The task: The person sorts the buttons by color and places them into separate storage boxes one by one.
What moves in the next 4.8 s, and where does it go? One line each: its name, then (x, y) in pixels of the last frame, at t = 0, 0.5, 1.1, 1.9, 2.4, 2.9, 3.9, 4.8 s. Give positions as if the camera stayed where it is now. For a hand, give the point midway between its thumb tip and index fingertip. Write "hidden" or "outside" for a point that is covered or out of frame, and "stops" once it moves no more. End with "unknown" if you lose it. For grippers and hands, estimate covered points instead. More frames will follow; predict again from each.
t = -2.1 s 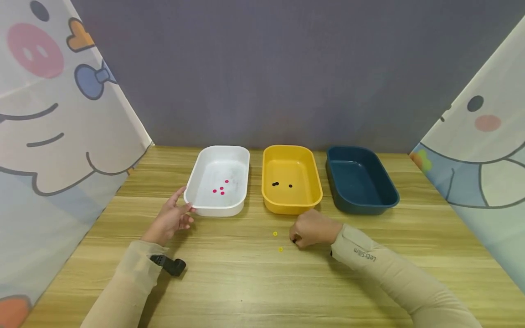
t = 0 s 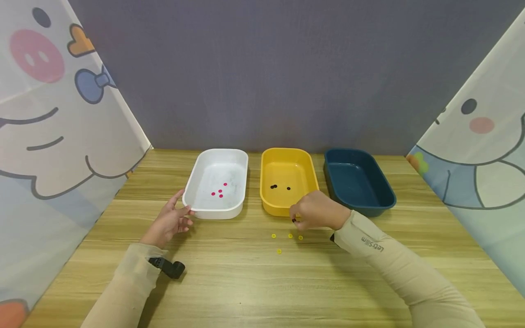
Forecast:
black button: (294, 220) (288, 212) (286, 209) (289, 201) (288, 186) (282, 168) (278, 162) (280, 193)
right hand: (297, 226) (290, 216) (287, 214) (290, 204) (289, 189) (284, 170) (279, 165) (278, 161)

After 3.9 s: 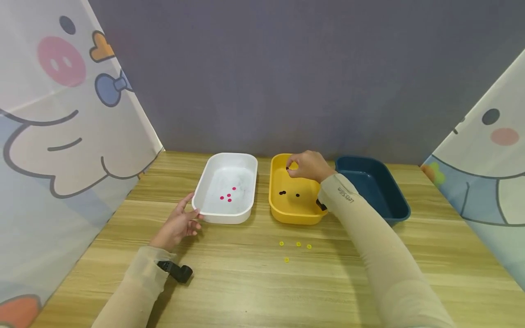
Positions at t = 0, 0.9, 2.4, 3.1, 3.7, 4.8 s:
black button: (288, 168) (288, 200) stops
right hand: (288, 170) (287, 167) (285, 250) (289, 267) stops

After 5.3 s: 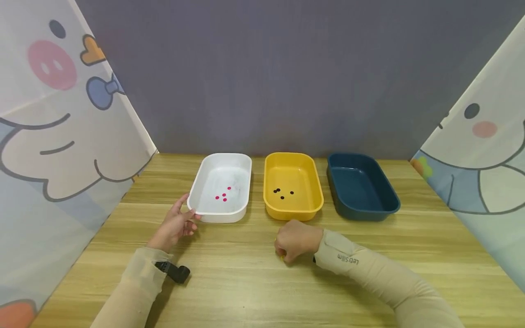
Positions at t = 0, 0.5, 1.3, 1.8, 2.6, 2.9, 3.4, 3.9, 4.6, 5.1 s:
yellow button: hidden hidden (303, 242) (319, 230) (326, 211) (324, 203) (320, 191) (326, 183) (347, 171) (346, 168)
right hand: (287, 262) (289, 261) (307, 248) (325, 236) (334, 216) (330, 208) (325, 196) (331, 186) (352, 174) (352, 171)

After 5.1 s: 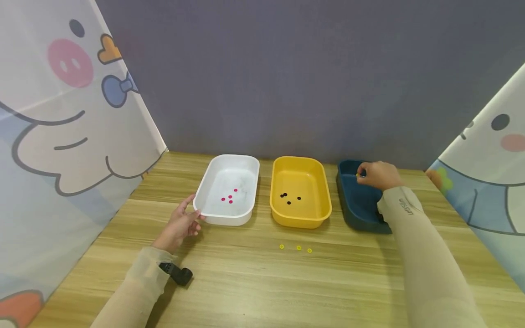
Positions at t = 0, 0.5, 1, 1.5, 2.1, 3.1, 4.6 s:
yellow button: (357, 176) (353, 179) (349, 193) stops
right hand: (363, 179) (359, 183) (358, 181) (357, 171) (332, 198) (313, 249) (316, 257)

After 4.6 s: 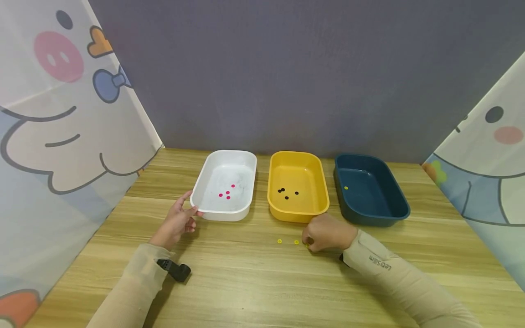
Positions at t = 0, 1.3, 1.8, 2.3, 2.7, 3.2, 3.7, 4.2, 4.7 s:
yellow button: (307, 244) (308, 242) (321, 233) (338, 220) (362, 214) (378, 194) (377, 165) (365, 166) (366, 177)
right hand: (315, 251) (313, 247) (324, 235) (341, 225) (368, 220) (381, 197) (383, 168) (369, 167) (372, 177)

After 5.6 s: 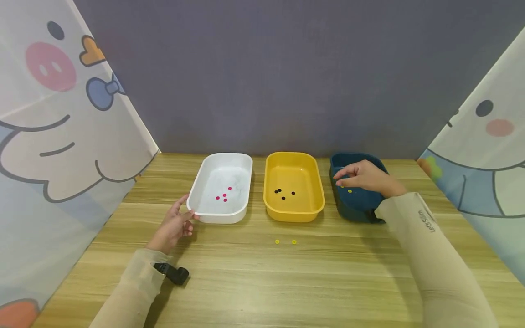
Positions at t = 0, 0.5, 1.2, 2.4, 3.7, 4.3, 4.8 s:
yellow button: (294, 242) (294, 242) (294, 242) (293, 243) (313, 213) (334, 183) (346, 173)
right hand: (339, 183) (306, 232) (293, 247) (296, 249) (319, 217) (340, 186) (352, 175)

